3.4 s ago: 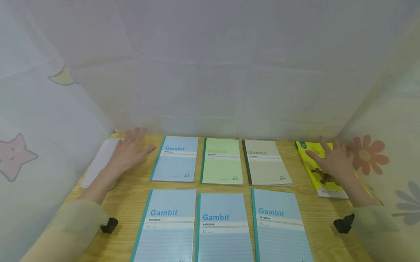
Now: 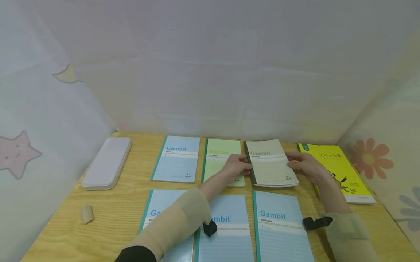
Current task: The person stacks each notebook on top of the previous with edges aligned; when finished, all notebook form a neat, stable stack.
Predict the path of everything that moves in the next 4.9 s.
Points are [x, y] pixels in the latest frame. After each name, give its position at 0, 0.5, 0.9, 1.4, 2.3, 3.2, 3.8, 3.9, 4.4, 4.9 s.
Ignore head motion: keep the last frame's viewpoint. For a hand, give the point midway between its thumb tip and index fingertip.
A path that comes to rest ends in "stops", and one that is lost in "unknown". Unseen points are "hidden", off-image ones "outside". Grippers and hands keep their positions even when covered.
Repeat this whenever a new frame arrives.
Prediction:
beige Gambit notebook: [270, 163] [262, 157] [244, 155] [229, 155] [224, 160] stops
left hand: [244, 161] [235, 154] [218, 151] [204, 152] [201, 162] [202, 163] [202, 164] [203, 164] [203, 163] [179, 145]
right hand: [278, 158] [271, 152] [254, 150] [240, 152] [235, 158] [235, 160] [235, 160] [235, 160] [234, 161] [234, 143]

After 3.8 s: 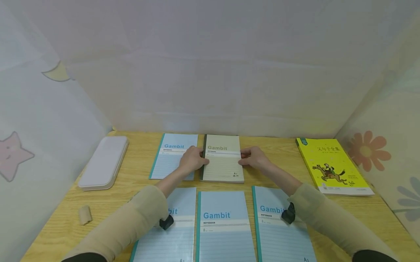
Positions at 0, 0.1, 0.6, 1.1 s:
left hand: [201, 162] [201, 162] [201, 160] [177, 143]
right hand: [234, 157] [234, 157] [233, 157] [232, 140]

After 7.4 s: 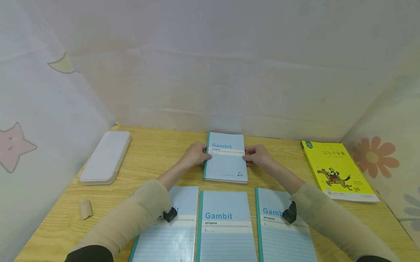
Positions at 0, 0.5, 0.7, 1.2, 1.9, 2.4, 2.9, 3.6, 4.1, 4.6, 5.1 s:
light blue Gambit notebook: [284, 226] [284, 226] [284, 226] [284, 226] [284, 226] [284, 226] [284, 226] [284, 227] [287, 223] [287, 215] [286, 193]
left hand: [206, 156] [205, 152] [205, 151] [205, 151] [206, 147] [241, 167] [258, 188] [259, 188] [254, 186] [259, 185] [253, 169]
right hand: [237, 153] [238, 154] [238, 154] [238, 155] [252, 156] [273, 167] [290, 182] [296, 190] [297, 195] [296, 189] [291, 166]

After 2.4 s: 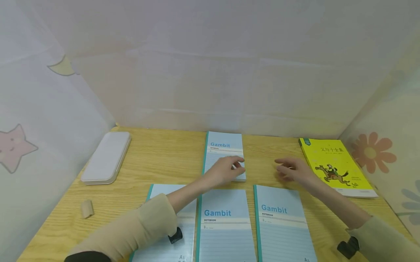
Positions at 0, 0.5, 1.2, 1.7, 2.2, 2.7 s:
light blue Gambit notebook: [283, 223] [283, 223] [283, 223] [285, 220] [285, 211] [284, 190]
left hand: [239, 165] [256, 185] [257, 185] [252, 183] [256, 182] [251, 166]
right hand: [271, 164] [288, 179] [294, 187] [295, 192] [294, 186] [288, 163]

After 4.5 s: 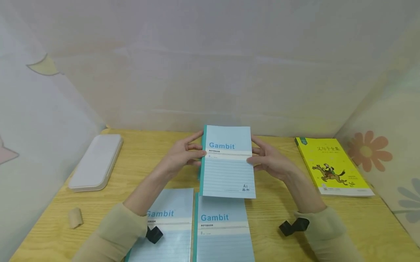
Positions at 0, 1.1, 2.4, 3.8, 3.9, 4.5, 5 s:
light blue Gambit notebook: [228, 160] [224, 153] [221, 152] stops
left hand: [199, 142] [197, 149] stops
right hand: [239, 147] [237, 148] [233, 150] [233, 155] stops

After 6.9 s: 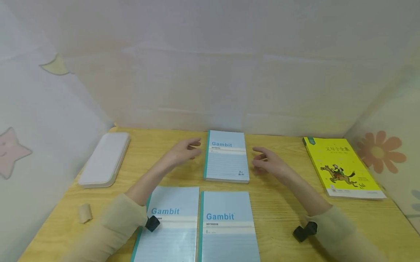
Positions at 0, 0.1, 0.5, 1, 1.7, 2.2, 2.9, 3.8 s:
light blue Gambit notebook: [228, 229] [228, 229] [228, 229] [228, 229] [228, 229] [228, 226] [228, 225] [229, 189]
left hand: [196, 145] [194, 146] [193, 166] [199, 185] [199, 186] [198, 191] [199, 198] [199, 164]
right hand: [247, 155] [248, 157] [250, 172] [245, 187] [246, 192] [244, 198] [246, 202] [250, 166]

